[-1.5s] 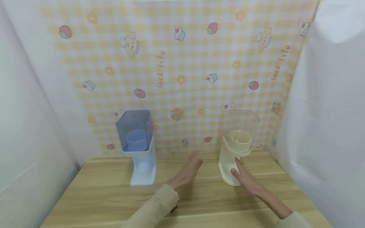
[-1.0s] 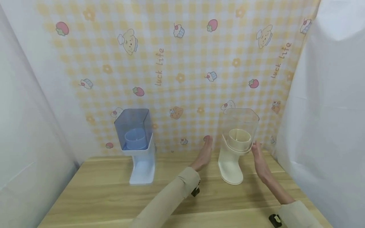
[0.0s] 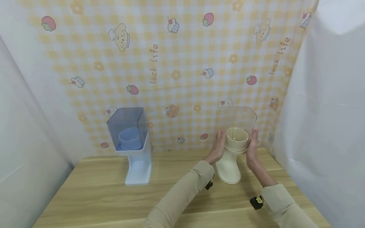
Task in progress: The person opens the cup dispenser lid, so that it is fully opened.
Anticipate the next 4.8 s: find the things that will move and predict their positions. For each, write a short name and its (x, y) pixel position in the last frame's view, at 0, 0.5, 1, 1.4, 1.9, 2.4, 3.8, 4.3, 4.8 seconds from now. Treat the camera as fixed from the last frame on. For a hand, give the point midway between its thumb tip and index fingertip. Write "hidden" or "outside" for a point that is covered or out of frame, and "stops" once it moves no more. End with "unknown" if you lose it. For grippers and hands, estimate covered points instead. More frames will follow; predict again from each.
cream cup dispenser body: (231, 155) (228, 158) (221, 165) (213, 171) (204, 178) (202, 180) (199, 186) stops
clear dispenser lid: (238, 126) (234, 129) (226, 135) (216, 139) (206, 149) (206, 149) (205, 155) stops
left hand: (221, 130) (217, 134) (206, 143) (196, 154) (192, 167) (184, 166) (195, 173) stops
right hand: (254, 129) (251, 132) (239, 138) (224, 144) (209, 147) unknown

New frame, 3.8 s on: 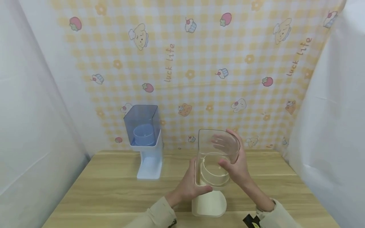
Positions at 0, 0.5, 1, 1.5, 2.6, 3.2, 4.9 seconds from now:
clear dispenser lid: (218, 155) (220, 155) (220, 155) (220, 154) (222, 154) (222, 153) (233, 154)
right hand: (222, 144) (225, 145) (226, 145) (223, 143) (225, 146) (226, 145) (242, 154)

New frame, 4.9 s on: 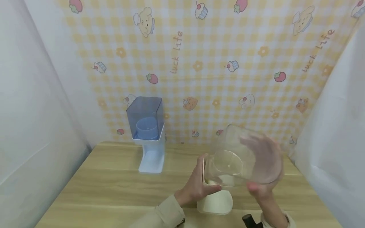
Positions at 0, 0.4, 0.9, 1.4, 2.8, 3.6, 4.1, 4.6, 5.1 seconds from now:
cream cup dispenser body: (218, 181) (218, 183) (217, 183) (218, 182) (217, 184) (220, 184) (220, 184) (218, 178) (219, 172)
clear dispenser lid: (246, 157) hidden (275, 142) (270, 151) (274, 155) stops
left hand: (215, 170) (216, 173) (216, 173) (216, 173) (215, 173) (194, 192) (202, 188) (200, 159) (202, 149)
right hand: (256, 157) (297, 129) (288, 136) (278, 143) (293, 150) (232, 140) (225, 144) (230, 152) (234, 149)

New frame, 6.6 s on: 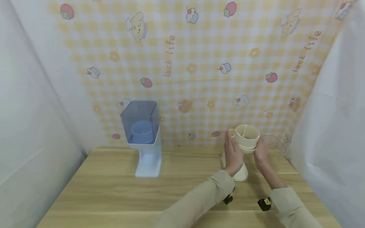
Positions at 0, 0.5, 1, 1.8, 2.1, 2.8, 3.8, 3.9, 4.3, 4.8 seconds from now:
light blue cup dispenser body: (147, 149) (147, 149) (147, 149) (147, 149) (147, 149) (147, 149) (145, 150) (145, 150) (145, 151) (153, 164)
translucent blue dispenser lid: (140, 122) (140, 122) (140, 122) (140, 122) (140, 122) (140, 122) (140, 122) (140, 122) (141, 123) (149, 134)
left hand: (230, 134) (227, 132) (210, 141) (184, 161) unknown
right hand: (255, 134) (255, 132) (267, 140) (259, 167) (241, 167) (188, 150) (156, 129) (156, 129) (157, 130) (168, 140)

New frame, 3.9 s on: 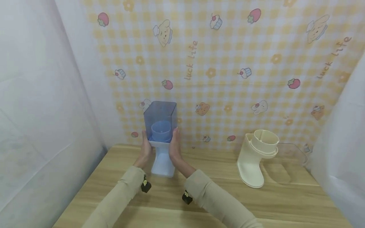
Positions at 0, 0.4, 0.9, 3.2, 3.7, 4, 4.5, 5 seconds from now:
light blue cup dispenser body: (163, 149) (163, 149) (171, 163) (192, 187) stops
translucent blue dispenser lid: (160, 122) (162, 122) (169, 134) (191, 157) stops
left hand: (145, 127) (146, 128) (154, 140) (182, 175) (185, 177) (184, 175) stops
right hand: (174, 129) (175, 130) (186, 141) (218, 138) (203, 145) stops

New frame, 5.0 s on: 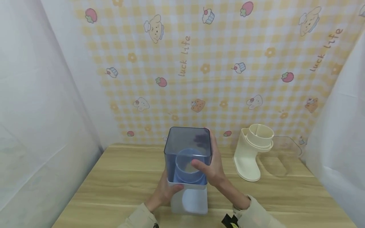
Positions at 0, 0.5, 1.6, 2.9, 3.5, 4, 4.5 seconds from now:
light blue cup dispenser body: (188, 184) (189, 184) (189, 182) (170, 189) stops
translucent blue dispenser lid: (188, 154) (189, 154) hidden (191, 143) (191, 148) (196, 152) (199, 154)
left hand: (179, 172) (179, 171) (178, 169) (156, 175) stops

